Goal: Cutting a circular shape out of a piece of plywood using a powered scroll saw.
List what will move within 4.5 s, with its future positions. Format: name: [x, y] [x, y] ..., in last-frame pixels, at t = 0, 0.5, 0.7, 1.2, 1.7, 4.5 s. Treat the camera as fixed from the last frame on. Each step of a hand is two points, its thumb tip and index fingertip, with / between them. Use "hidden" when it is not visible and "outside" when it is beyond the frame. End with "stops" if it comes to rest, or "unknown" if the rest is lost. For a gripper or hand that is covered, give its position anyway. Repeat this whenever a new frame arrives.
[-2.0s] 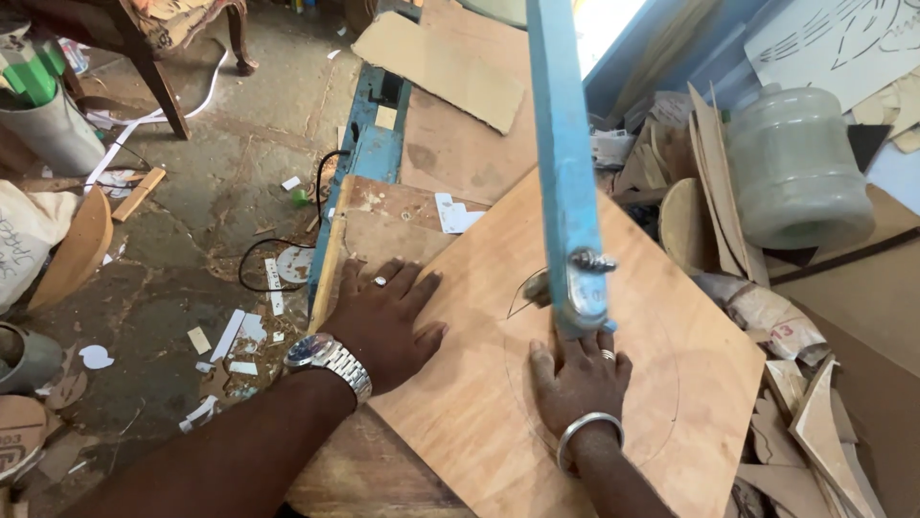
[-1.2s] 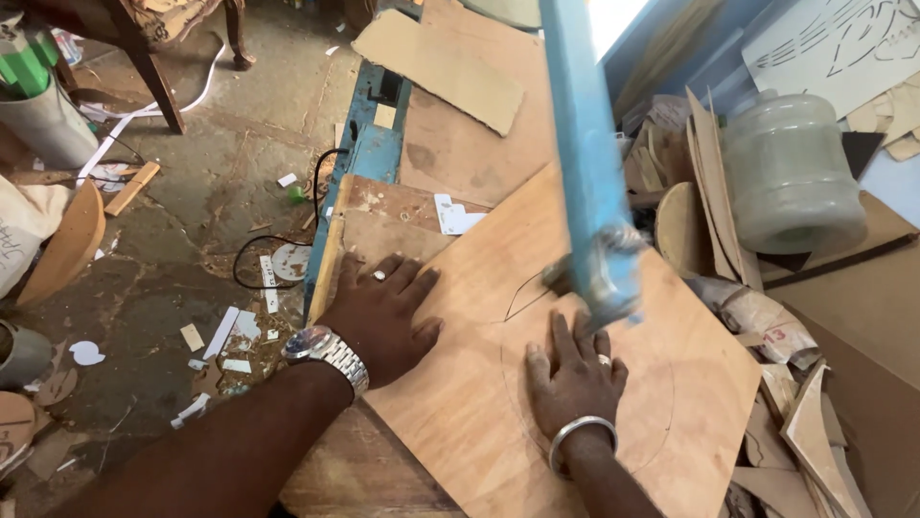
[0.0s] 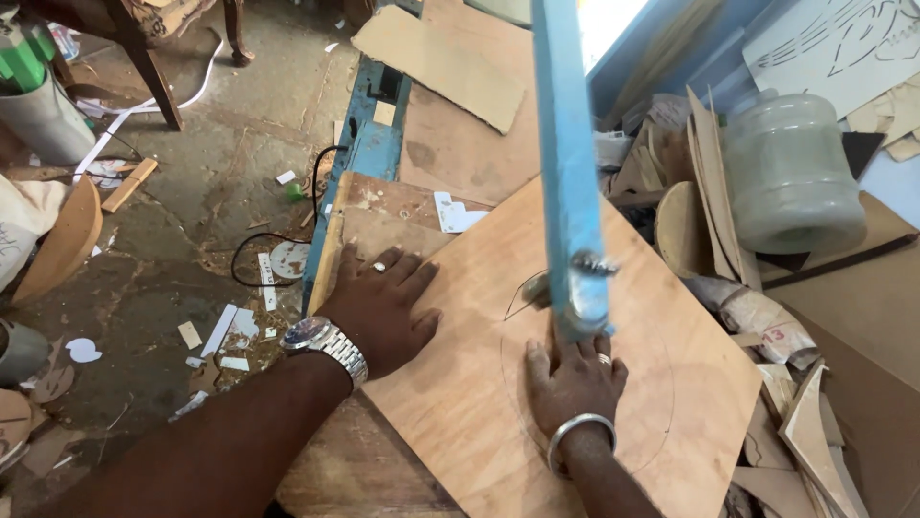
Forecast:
left hand: [433, 317]/[428, 262] [433, 314]/[429, 261] [432, 313]/[429, 260] [433, 308]/[429, 257] [436, 308]/[432, 258] [420, 292]/[403, 241]

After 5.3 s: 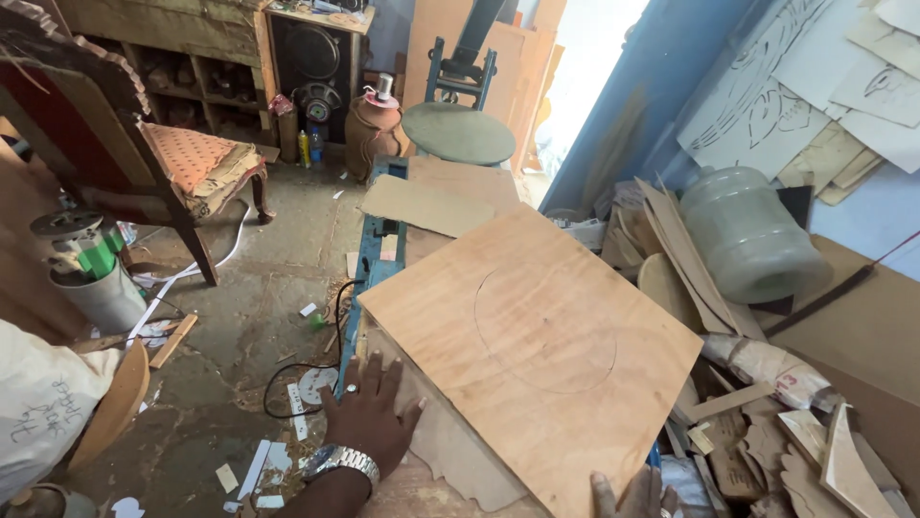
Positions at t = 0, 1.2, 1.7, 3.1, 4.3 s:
right hand: [597, 485]/[623, 463] [598, 479]/[628, 464] [596, 480]/[621, 467] [594, 477]/[627, 466] [586, 470]/[624, 465]

